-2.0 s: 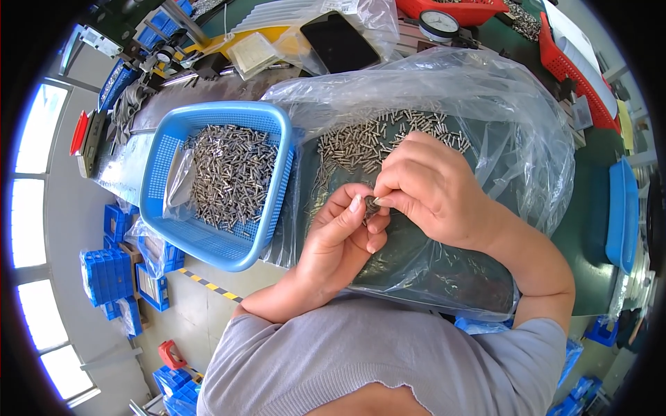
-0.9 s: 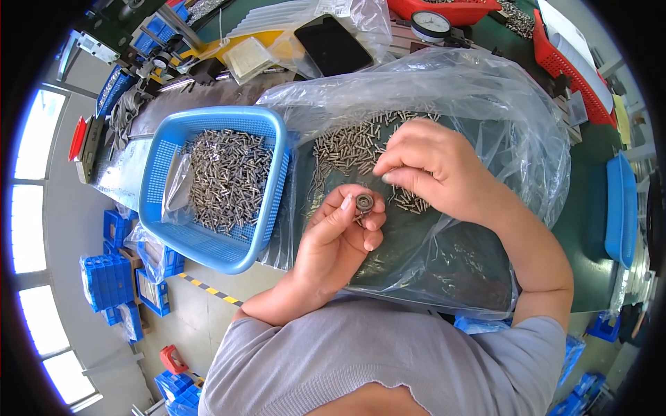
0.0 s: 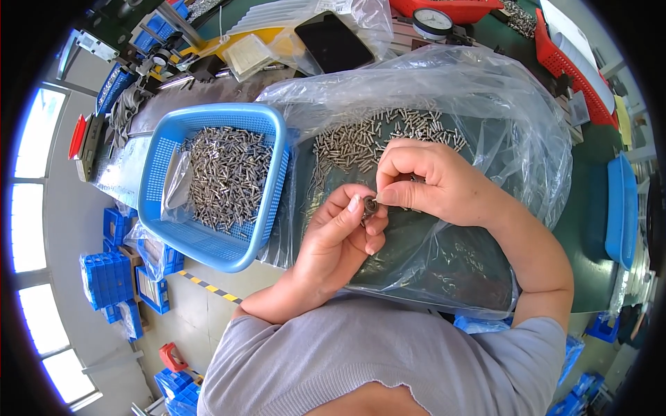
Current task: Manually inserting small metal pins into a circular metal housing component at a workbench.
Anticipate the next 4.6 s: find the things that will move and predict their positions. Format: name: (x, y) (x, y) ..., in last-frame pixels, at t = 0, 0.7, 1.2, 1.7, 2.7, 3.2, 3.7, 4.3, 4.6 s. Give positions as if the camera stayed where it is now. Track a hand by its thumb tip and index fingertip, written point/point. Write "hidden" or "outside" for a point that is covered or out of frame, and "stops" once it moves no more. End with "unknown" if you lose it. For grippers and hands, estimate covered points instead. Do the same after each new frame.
small metal pin: hidden hidden hidden hidden hidden hidden hidden (382, 193) (370, 205)
right hand: (384, 198)/(393, 190) (376, 214)/(381, 197) (406, 177)/(405, 165) (401, 186)/(404, 179) (380, 196)/(381, 192) (378, 214)/(378, 201) (406, 182)/(401, 172) (394, 190)/(395, 183) (383, 202)/(385, 197)

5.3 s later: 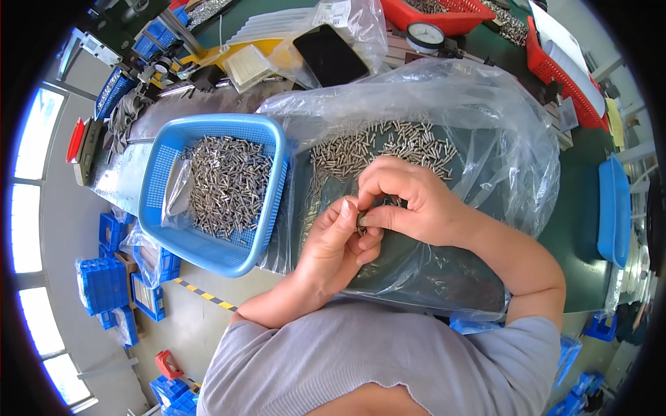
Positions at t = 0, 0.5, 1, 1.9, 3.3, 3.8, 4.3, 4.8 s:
circular metal housing: (361, 220) (365, 211) (364, 212) hidden (401, 236) (399, 239) (424, 192) (425, 186)
left hand: (347, 204)/(367, 207) (351, 200)/(371, 196) (350, 197)/(368, 191) (255, 196)/(245, 179) (403, 250)/(398, 226) (398, 251)/(396, 224) (398, 198)/(405, 189) (390, 194)/(394, 185)
right hand: (372, 222)/(369, 206) (378, 207)/(380, 196) (379, 203)/(372, 193) (385, 160)/(380, 156) (412, 235)/(403, 233) (410, 235)/(398, 232) (435, 186)/(429, 189) (437, 181)/(424, 178)

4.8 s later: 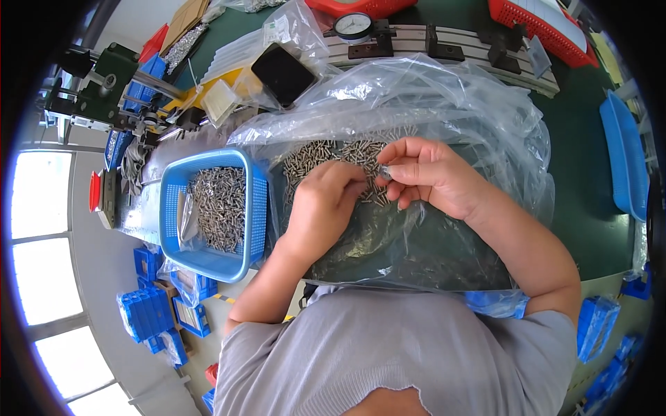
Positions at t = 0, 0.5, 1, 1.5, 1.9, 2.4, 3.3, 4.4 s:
circular metal housing: (385, 173) (379, 191) (380, 195) (379, 197) (375, 198) (379, 189) (378, 195) (375, 203)
left hand: (358, 187)/(358, 178) (367, 195)/(360, 189) (370, 199)/(362, 193) (374, 202)/(362, 192) (371, 193)/(368, 175) (350, 202)/(349, 192) (339, 194)/(336, 187) (366, 209)/(361, 204)
right hand: (394, 166)/(384, 165) (389, 183)/(375, 181) (385, 192)/(374, 186) (383, 196)/(373, 190) (386, 190)/(371, 195) (387, 182)/(368, 182) (386, 181)/(366, 188) (384, 188)/(369, 196)

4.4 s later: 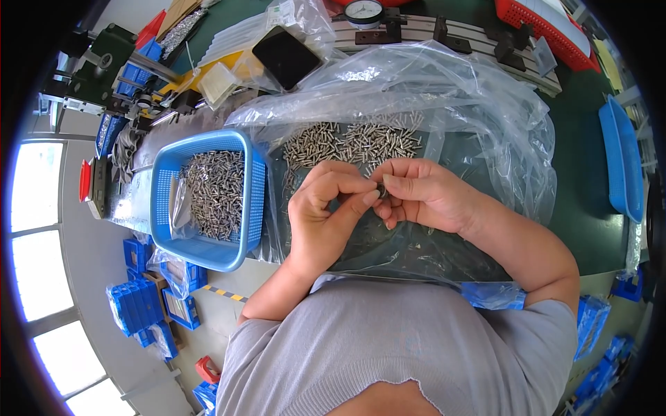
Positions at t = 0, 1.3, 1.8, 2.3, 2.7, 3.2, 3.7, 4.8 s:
circular metal housing: (381, 189) (395, 175) (385, 176) (390, 171) (390, 177) (385, 180) (383, 187) (388, 183)
small metal pin: hidden hidden hidden hidden hidden (356, 170) (375, 189) hidden
left hand: (372, 196)/(367, 190) (397, 223)/(389, 169) (347, 187)/(336, 154) (359, 186)/(364, 173) (361, 186)/(364, 178) (347, 180)/(346, 171) (361, 193)/(360, 184) (377, 185)/(370, 168)
right hand: (391, 174)/(375, 182) (399, 157)/(381, 165) (396, 160)/(374, 170) (400, 156)/(382, 166) (398, 157)/(381, 170) (392, 162)/(376, 176) (390, 168)/(374, 174) (394, 163)/(380, 179)

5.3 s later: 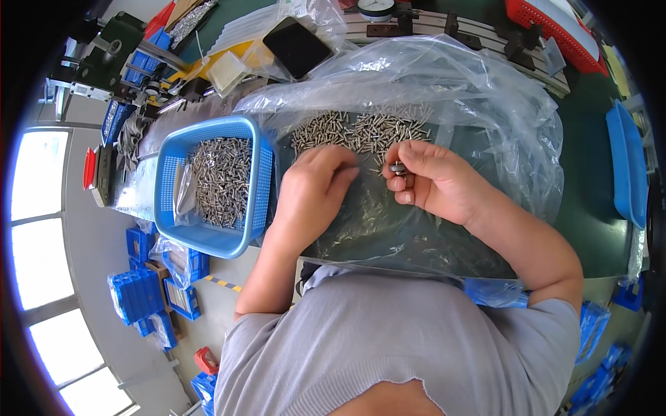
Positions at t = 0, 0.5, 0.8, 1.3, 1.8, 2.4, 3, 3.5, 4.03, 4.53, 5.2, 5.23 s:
small metal pin: hidden hidden (367, 157) (390, 173) hidden hidden hidden hidden hidden hidden hidden hidden
left hand: (348, 169)/(349, 158) (369, 173)/(373, 167) (358, 161)/(360, 155) (380, 176)/(381, 168) (388, 179)/(382, 163) (388, 182)/(383, 168) (348, 156)/(349, 144) (375, 173)/(374, 165) (369, 176)/(372, 167) (358, 175)/(366, 167) (383, 167)/(380, 162) (384, 168)/(381, 164)
right hand: (407, 144)/(390, 159) (408, 138)/(393, 162) (405, 142)/(393, 170) (402, 149)/(388, 168) (403, 151)/(394, 169) (406, 147)/(396, 174) (409, 146)/(394, 164) (413, 144)/(407, 156) (412, 143)/(399, 158) (410, 142)/(398, 156) (406, 155)/(399, 166) (406, 156)/(401, 167)

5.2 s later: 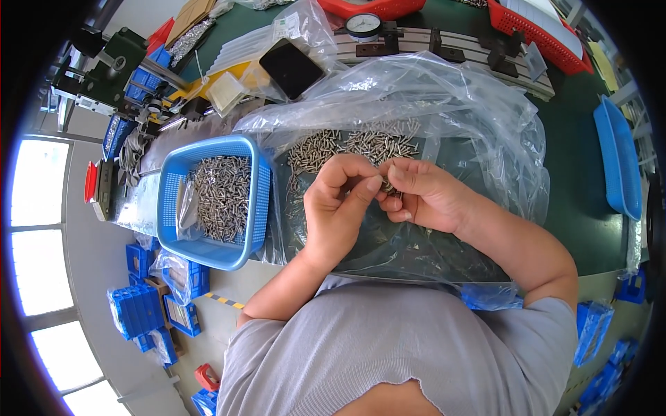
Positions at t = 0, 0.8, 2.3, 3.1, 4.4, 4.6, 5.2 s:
small metal pin: hidden hidden hidden (368, 173) (382, 180) (383, 180) hidden
left hand: (374, 181)/(371, 177) (383, 199)/(388, 174) (360, 180)/(362, 172) (359, 173)/(359, 169) (374, 186)/(370, 180) (372, 187)/(370, 180) (388, 205)/(388, 177)
right hand: (394, 169)/(390, 179) (401, 155)/(393, 175) (399, 156)/(384, 166) (396, 155)/(382, 167) (393, 164)/(382, 178) (393, 165)/(383, 176) (398, 156)/(386, 173)

